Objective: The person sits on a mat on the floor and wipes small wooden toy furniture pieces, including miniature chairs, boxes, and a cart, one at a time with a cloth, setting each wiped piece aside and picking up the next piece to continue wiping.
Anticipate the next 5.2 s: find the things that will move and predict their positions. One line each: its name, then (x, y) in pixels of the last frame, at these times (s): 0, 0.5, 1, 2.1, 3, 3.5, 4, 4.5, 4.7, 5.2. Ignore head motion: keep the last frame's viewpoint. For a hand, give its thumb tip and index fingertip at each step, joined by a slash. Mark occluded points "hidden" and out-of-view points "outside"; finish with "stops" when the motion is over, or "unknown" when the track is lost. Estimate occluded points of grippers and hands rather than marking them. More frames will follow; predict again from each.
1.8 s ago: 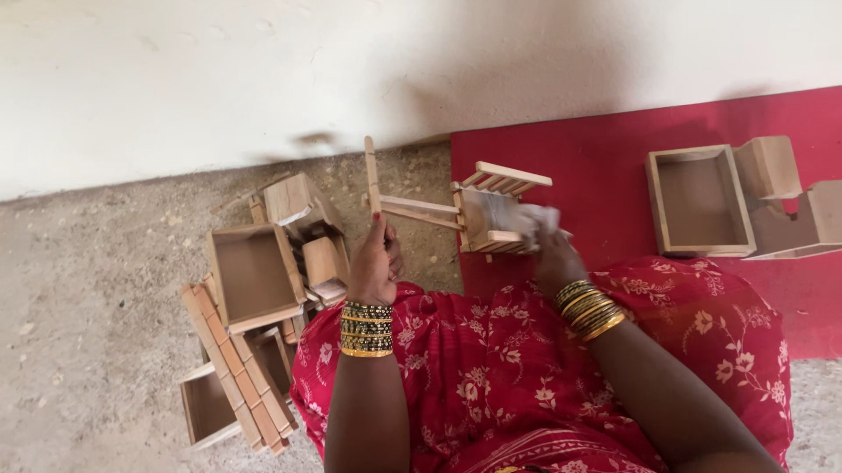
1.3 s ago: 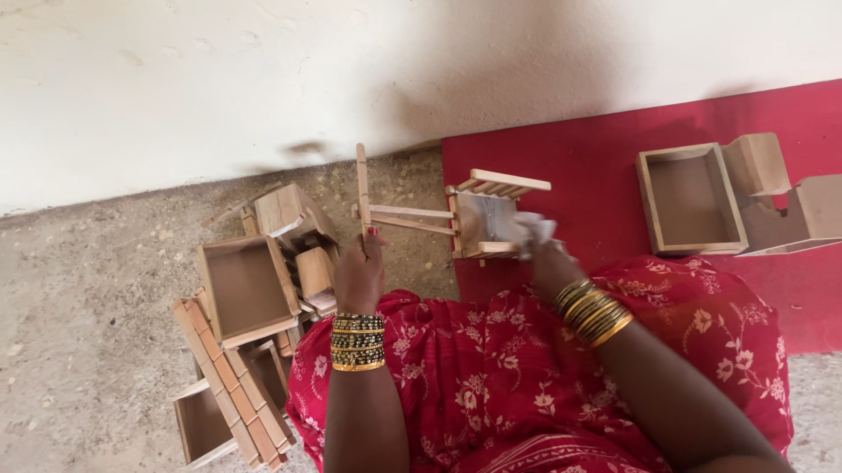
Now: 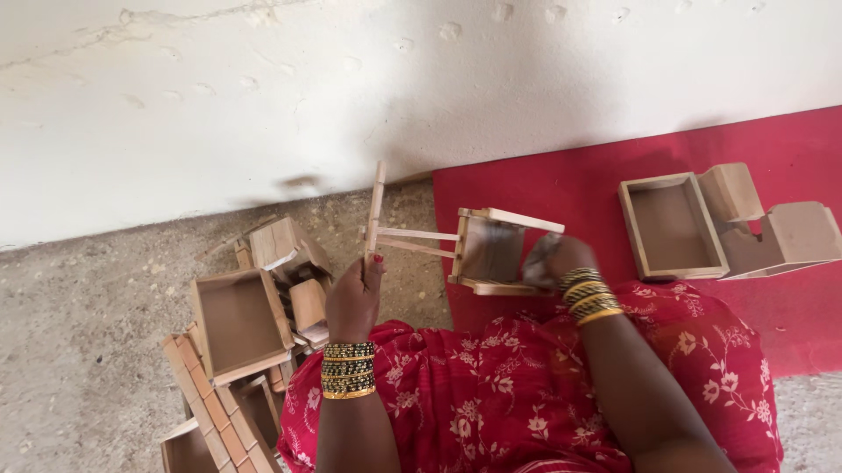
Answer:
wooden toy cart with railings and T-shaped yoke: (484, 250) (486, 250) (485, 248) (461, 276) (442, 259) (510, 262) (758, 183) (724, 209) (708, 216) (701, 224)
grey wiping cloth: (539, 259) (549, 215) (472, 270) (560, 241) (540, 278) (572, 294) (768, 238) (743, 224) (718, 238) (706, 255)
left hand: (377, 259)/(378, 266) (383, 262)/(383, 272) (381, 260)/(390, 268) (432, 260)/(434, 269) (367, 262)/(382, 259) (432, 265)/(451, 264) (440, 264)/(446, 260) (438, 264)/(445, 263) stops
right hand: (541, 252)/(551, 257) (532, 232)/(539, 221) (493, 300)/(490, 277) (565, 236)/(564, 234) (539, 265)/(530, 269) (556, 292)/(563, 276) (757, 219)/(770, 217) (706, 251)/(698, 232) (695, 264)/(675, 243) (704, 277)/(690, 272)

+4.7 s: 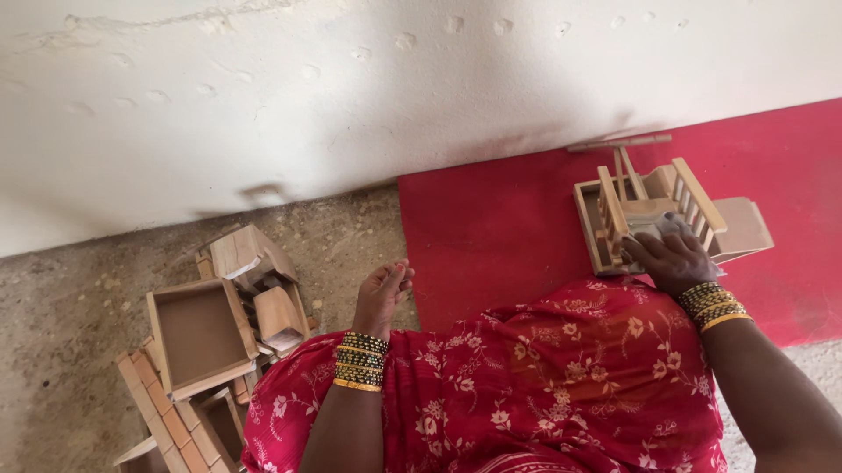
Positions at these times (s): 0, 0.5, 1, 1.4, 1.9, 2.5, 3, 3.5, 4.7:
wooden toy cart with railings and T-shaped yoke: (651, 213) (646, 221) (636, 228) stops
grey wiping cloth: (660, 233) (651, 249) (637, 239) (500, 269) (486, 281) (486, 283) (482, 285) (482, 285) (504, 234)
shallow wooden box: (201, 336) (201, 336) (201, 336) (201, 336) (201, 336) (200, 334) (198, 331) (82, 366) (453, 280)
left hand: (400, 267)/(408, 266) (399, 264)/(405, 267) (396, 264)/(404, 265) (397, 262)/(400, 270) (251, 308)/(230, 312) (257, 318)/(246, 323) (239, 371)/(230, 368) (61, 340)/(79, 340) (391, 282)/(418, 268)
right hand: (642, 258)/(623, 239) (651, 270)/(639, 266) (649, 246)/(651, 247) (499, 278)/(493, 270) (492, 296)/(484, 290) (489, 296)/(483, 292) (488, 299)/(483, 293) (485, 300)/(482, 294) (479, 258)/(488, 235)

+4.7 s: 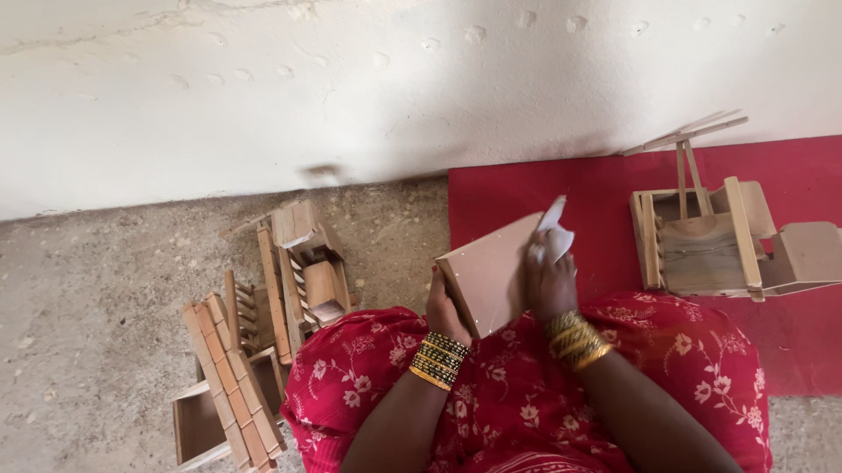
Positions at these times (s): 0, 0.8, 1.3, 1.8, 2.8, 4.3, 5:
grey wiping cloth: (553, 234) (571, 236) (595, 260) (521, 280) (532, 279) (703, 193) (482, 263)
shallow wooden box: (495, 273) (528, 290) (520, 283) (513, 307) (505, 301) (674, 187) (676, 199)
left hand: (434, 268)/(461, 258) (486, 305)/(479, 330) (435, 283)/(438, 272) (477, 299)/(475, 273) (468, 301)/(467, 278) (446, 266)/(445, 261) (475, 275)/(474, 267)
right hand: (524, 255)/(536, 233) (569, 240)/(557, 248) (594, 240)/(574, 240) (515, 303)/(525, 282) (527, 305)/(524, 270) (640, 193)/(676, 177) (502, 304)/(488, 287)

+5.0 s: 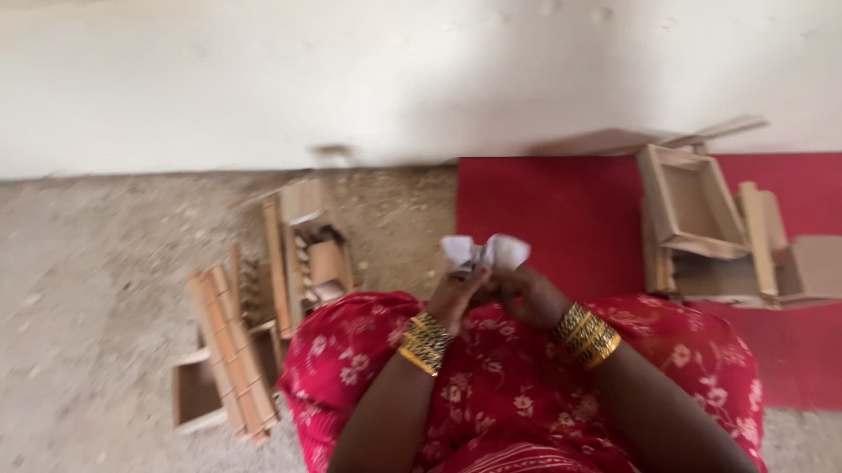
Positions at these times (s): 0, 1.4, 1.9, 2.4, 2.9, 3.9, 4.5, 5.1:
grey wiping cloth: (487, 252) (506, 300) (505, 317) (505, 316) (507, 315) (479, 270) (487, 268) (482, 274)
pale grooved wooden stick: (292, 271) (292, 271) (292, 271) (292, 271) (261, 269) (513, 267) stops
left hand: (479, 264)/(478, 256) (378, 240)/(383, 228) (327, 299)/(312, 286) (305, 302)/(286, 282) (267, 294)/(256, 283) (475, 293)/(481, 299) (471, 301)/(455, 259) (468, 301)/(459, 294)
right hand: (503, 294)/(491, 277) (503, 312)/(494, 294) (500, 327)/(496, 313) (497, 326)/(496, 314) (500, 321)/(498, 312) (483, 285)/(475, 266) (483, 281)/(470, 282) (470, 303)/(456, 278)

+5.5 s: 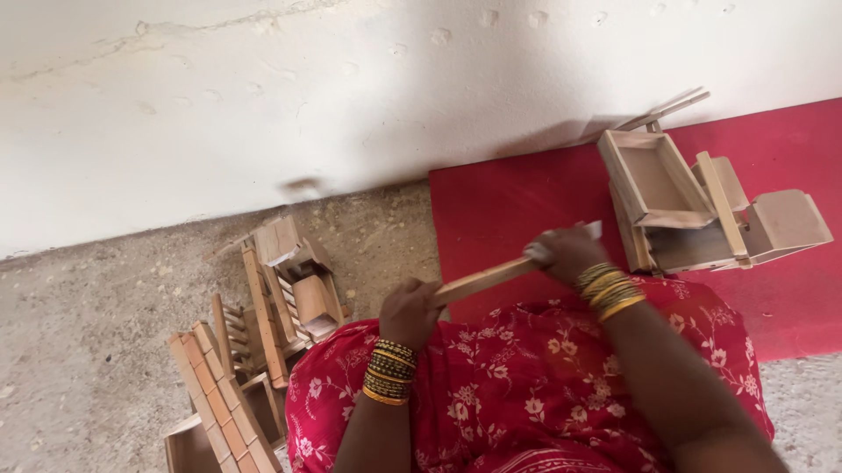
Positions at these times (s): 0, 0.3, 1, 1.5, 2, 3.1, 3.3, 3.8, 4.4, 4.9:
grey wiping cloth: (550, 246) (668, 233) (646, 220) (628, 208) (626, 212) (552, 201) (619, 188) (483, 278) (521, 253) (688, 200)
pale grooved wooden stick: (503, 273) (620, 192) (663, 232) hidden hidden (676, 203) stops
orange-brown grooved wooden stick: (264, 317) (264, 317) (264, 317) (264, 317) (242, 308) (520, 268) (544, 275) (523, 232) (551, 221) (665, 199)
left hand: (446, 298)/(438, 285) (429, 278)/(388, 248) (423, 279)/(401, 258) (294, 350)/(252, 337) (254, 324)/(248, 345) (478, 305)/(492, 326) (499, 315)/(510, 319) (492, 311)/(481, 278) (520, 323)/(513, 289) (501, 315)/(486, 280)
right hand: (527, 258)/(528, 254) (626, 214)/(649, 207) (655, 211)/(661, 193) (633, 212)/(630, 208) (632, 213)/(635, 208) (538, 216)/(538, 214) (601, 192)/(611, 174) (499, 288)/(481, 286) (525, 259)/(531, 230) (674, 216)/(697, 198)

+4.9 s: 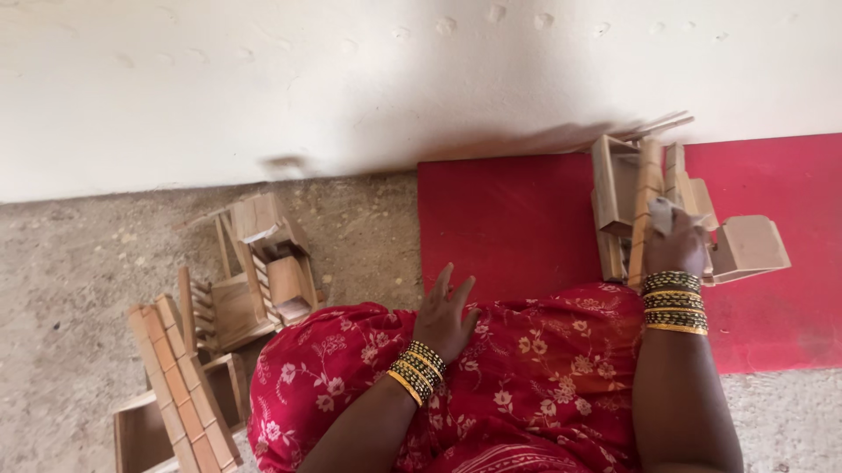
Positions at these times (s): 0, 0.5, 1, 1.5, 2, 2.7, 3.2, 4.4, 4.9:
grey wiping cloth: (666, 215) (498, 265) (502, 288) (507, 290) (506, 289) (503, 289) (499, 267) (448, 294) (500, 346)
orange-brown grooved wooden stick: (645, 213) (669, 223) stops
orange-brown grooved wooden stick: (163, 392) (163, 392) (163, 392) (148, 382) (147, 395) (281, 255) (422, 279) (370, 280) (397, 307)
orange-brown grooved wooden stick: (187, 386) (187, 386) (187, 386) (168, 381) (186, 404) (194, 394) stops
left hand: (478, 311)/(466, 276) (444, 285)/(426, 256) (237, 311)/(202, 305) (219, 375)/(139, 391) (181, 377)/(179, 401) (266, 218)/(264, 224) (360, 244)/(382, 235) (323, 249)/(347, 259) (294, 240)/(313, 239)
right hand: (651, 230)/(674, 214) (521, 273)/(507, 251) (514, 294)/(500, 280) (518, 295)/(504, 281) (519, 294)/(504, 279) (514, 297)/(499, 281) (501, 264)/(494, 256) (445, 306)/(445, 287) (496, 357)/(489, 357)

